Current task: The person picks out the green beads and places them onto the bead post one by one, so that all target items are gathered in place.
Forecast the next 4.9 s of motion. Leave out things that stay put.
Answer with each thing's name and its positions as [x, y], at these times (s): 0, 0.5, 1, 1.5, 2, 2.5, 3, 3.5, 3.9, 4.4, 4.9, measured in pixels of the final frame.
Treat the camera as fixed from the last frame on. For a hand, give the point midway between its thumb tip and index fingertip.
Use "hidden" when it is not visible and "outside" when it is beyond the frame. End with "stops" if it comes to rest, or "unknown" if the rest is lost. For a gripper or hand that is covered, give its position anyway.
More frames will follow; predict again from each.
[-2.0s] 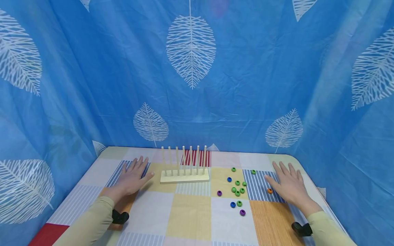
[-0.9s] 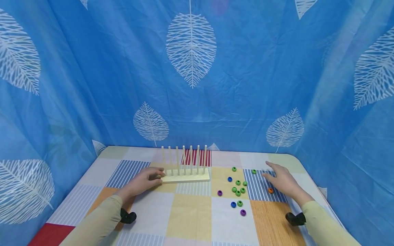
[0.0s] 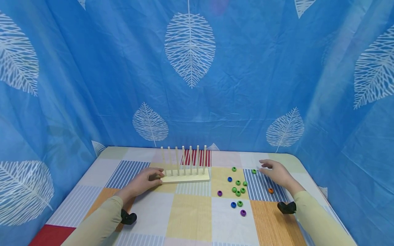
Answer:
green bead: [254, 172] [254, 172] [254, 172] [254, 172] [254, 172] [254, 172] [254, 171] [253, 171] [254, 171] [248, 153] [213, 141]
right hand: [262, 167] [260, 169] [259, 171] [257, 172] [257, 172] [257, 172] [256, 172] [256, 173] [257, 172] [250, 155] [215, 143]

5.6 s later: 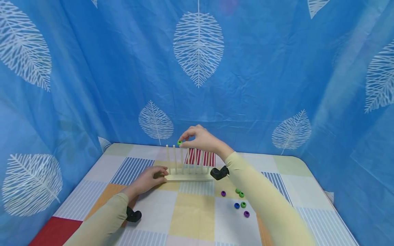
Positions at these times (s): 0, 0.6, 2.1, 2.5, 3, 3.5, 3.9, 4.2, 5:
green bead: [180, 143] [170, 143] [170, 173] stops
right hand: [181, 145] [171, 143] [178, 138] [197, 137] [223, 147] [239, 163] [242, 169] stops

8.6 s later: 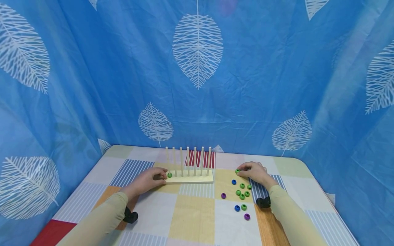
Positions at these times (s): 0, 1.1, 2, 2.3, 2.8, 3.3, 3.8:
green bead: [238, 172] [225, 145] [184, 145] [177, 144] [168, 144] [167, 145] [169, 173]
right hand: [240, 172] [226, 146] [186, 148] [178, 146] [169, 146] stops

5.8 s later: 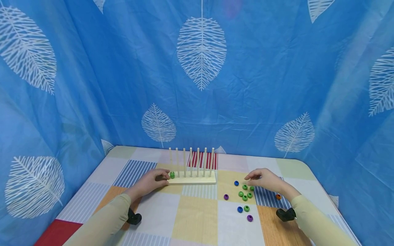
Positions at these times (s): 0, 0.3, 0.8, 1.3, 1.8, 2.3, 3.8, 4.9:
green bead: [245, 187] [245, 187] [245, 187] [245, 187] [245, 187] [245, 187] [244, 171] [213, 144]
right hand: [248, 182] [248, 187] [247, 187] [246, 188] [246, 188] [246, 188] [246, 173] [215, 146]

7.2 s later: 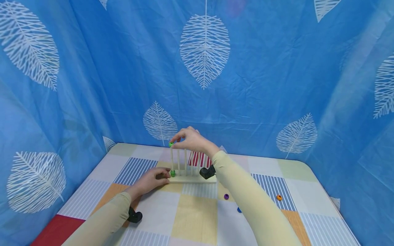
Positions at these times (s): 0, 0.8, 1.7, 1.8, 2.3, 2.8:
green bead: [171, 145] [173, 170] stops
right hand: [172, 146] [174, 144] [215, 146] [219, 150] [237, 168] [247, 180]

